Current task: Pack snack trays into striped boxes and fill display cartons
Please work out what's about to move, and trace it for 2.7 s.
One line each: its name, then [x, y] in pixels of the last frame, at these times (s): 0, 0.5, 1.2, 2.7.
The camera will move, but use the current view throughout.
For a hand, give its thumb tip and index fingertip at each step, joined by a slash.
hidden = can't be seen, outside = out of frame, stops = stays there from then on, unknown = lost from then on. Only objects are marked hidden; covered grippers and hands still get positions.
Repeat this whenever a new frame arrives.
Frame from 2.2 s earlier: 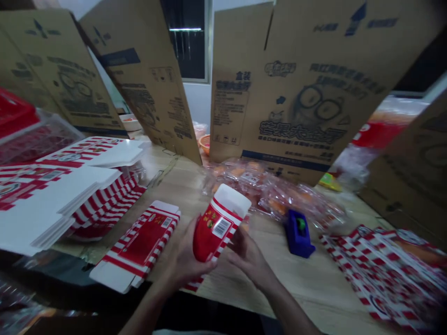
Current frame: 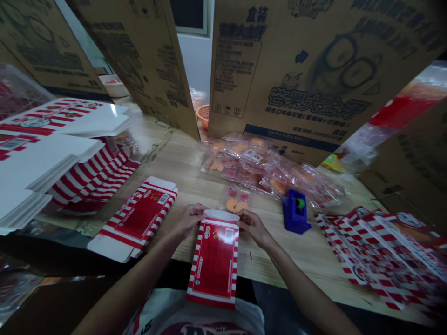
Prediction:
red and white striped box: [215, 260] [215, 263] [216, 271] [215, 253]
left hand: [210, 216]/[211, 212] [211, 223]/[212, 221] [209, 232]/[211, 231] [219, 211]/[217, 207]
right hand: [234, 222]/[238, 221] [232, 227]/[233, 226] [234, 237]/[233, 234] [304, 233]/[301, 237]

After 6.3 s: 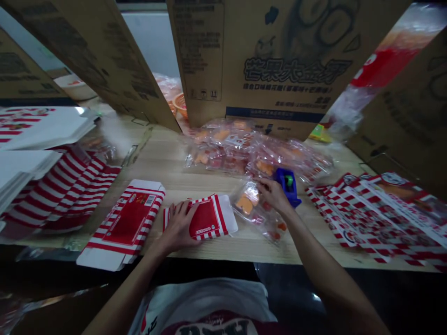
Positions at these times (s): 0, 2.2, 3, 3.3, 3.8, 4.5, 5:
red and white striped box: [201, 219] [215, 212] [210, 260] [208, 262] [207, 268] [207, 268] [211, 267]
left hand: [201, 238]/[198, 204] [221, 235]/[195, 203] [204, 242]/[202, 224] [196, 224]/[190, 229] [195, 228]/[198, 231] [197, 228]/[196, 233] [201, 230]/[203, 231]
right hand: [256, 186]/[250, 180] [226, 216]/[231, 207] [225, 229]/[222, 224] [222, 227]/[220, 227] [222, 224]/[220, 229] [219, 228]/[220, 228] [221, 225]/[226, 225]

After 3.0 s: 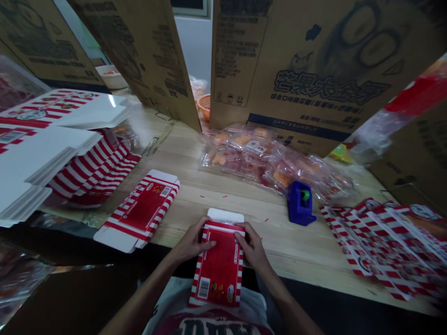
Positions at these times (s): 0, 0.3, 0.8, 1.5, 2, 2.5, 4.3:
left hand: [215, 241]/[214, 224] [210, 222]/[203, 226] [208, 226]/[211, 230] [211, 226]/[209, 231] [214, 229]/[215, 231] [220, 229]/[220, 227] [224, 230]/[222, 229]
right hand: [236, 232]/[233, 227] [235, 230]/[233, 229] [236, 227]/[233, 232] [233, 231]/[233, 231] [236, 228]/[239, 229] [239, 232]/[238, 231] [307, 225]/[303, 230]

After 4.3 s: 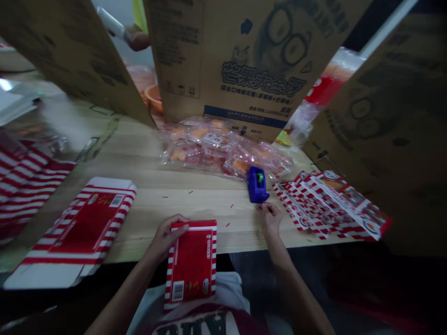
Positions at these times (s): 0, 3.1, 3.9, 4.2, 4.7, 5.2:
red and white striped box: [82, 229] [95, 224] [184, 216] [193, 225] [194, 212] [188, 242]
left hand: [189, 226]/[187, 226] [106, 219]/[86, 198] [180, 222]/[163, 190] [183, 226]/[178, 206] [178, 223]/[179, 226] [176, 218]/[175, 197]
right hand: [263, 202]/[261, 207] [312, 190]/[310, 183] [195, 222]/[196, 206] [201, 213]/[201, 204] [204, 204]/[206, 195] [207, 226]/[206, 212]

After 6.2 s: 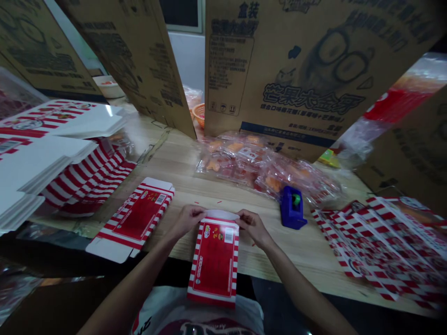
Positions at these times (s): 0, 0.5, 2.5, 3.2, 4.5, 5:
red and white striped box: [215, 259] [215, 270] [198, 246] [198, 268] [208, 225] [207, 230]
clear wrapped snack tray: hidden hidden hidden hidden [232, 154] [275, 241]
left hand: [210, 216]/[210, 217] [208, 224]/[208, 226] [211, 204]/[208, 201] [227, 224]/[223, 224] [205, 257]/[218, 213] [211, 252]/[215, 214]
right hand: [234, 220]/[236, 222] [231, 228]/[233, 228] [301, 226]/[299, 230] [225, 234]/[231, 235] [235, 152]/[227, 148] [275, 218]/[266, 201]

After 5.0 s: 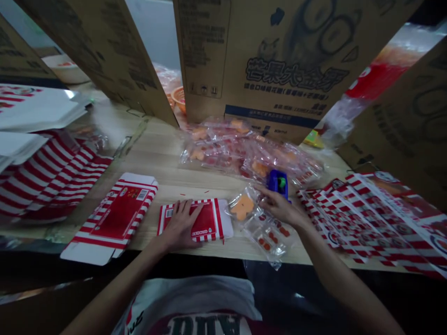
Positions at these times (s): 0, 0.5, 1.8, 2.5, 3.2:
red and white striped box: [194, 221] [195, 222] [197, 207] [201, 246] [204, 255]
clear wrapped snack tray: [261, 224] [242, 221] hidden hidden hidden
left hand: [199, 241]/[202, 204] [201, 244]/[205, 208] [210, 225]/[184, 192] [189, 231]/[174, 207] [193, 224]/[190, 232]
right hand: [260, 202]/[252, 186] [229, 216]/[219, 210] [222, 214]/[235, 208] [221, 229]/[224, 208] [223, 227]/[219, 232]

